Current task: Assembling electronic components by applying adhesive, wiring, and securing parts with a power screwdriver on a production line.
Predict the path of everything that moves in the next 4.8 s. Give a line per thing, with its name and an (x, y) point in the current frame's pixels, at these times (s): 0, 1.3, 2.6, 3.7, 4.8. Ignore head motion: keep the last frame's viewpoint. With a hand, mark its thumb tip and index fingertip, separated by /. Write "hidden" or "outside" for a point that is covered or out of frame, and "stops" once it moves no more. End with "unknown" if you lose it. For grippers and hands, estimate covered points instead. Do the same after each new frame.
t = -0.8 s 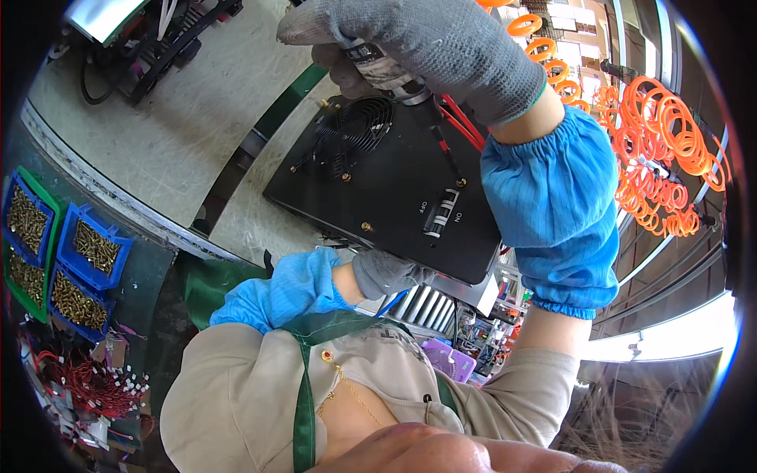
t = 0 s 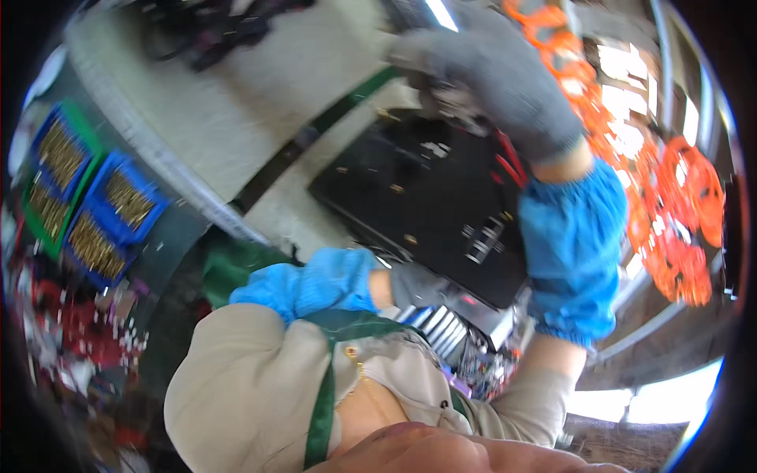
pneumatic power screwdriver: (447, 83) (636, 110) (680, 216) (657, 232) (623, 161)
small brass screw: hidden hidden hidden (384, 158) (395, 182)
left hand: (451, 322)/(471, 311) (109, 135)/(116, 116) (379, 169)/(410, 155) (378, 172)/(382, 146) (461, 236)/(490, 238)
right hand: (404, 47)/(417, 61) (682, 95)/(649, 35) unknown

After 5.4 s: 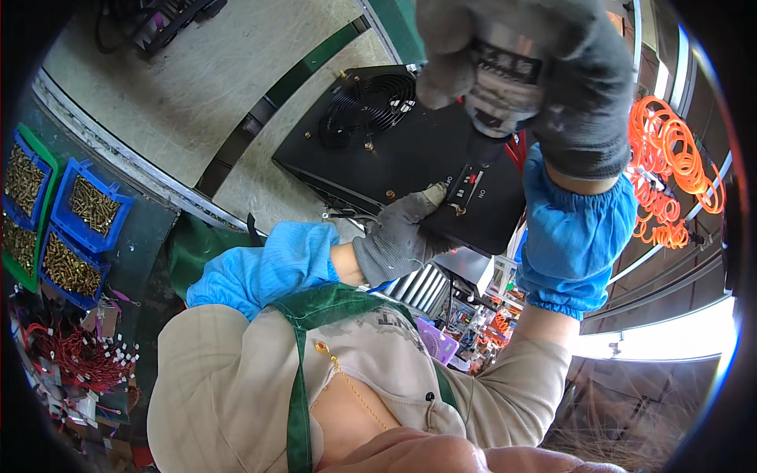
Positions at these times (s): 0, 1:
pneumatic power screwdriver: (506, 77) (403, 101)
right hand: outside (309, 44)/(346, 42)

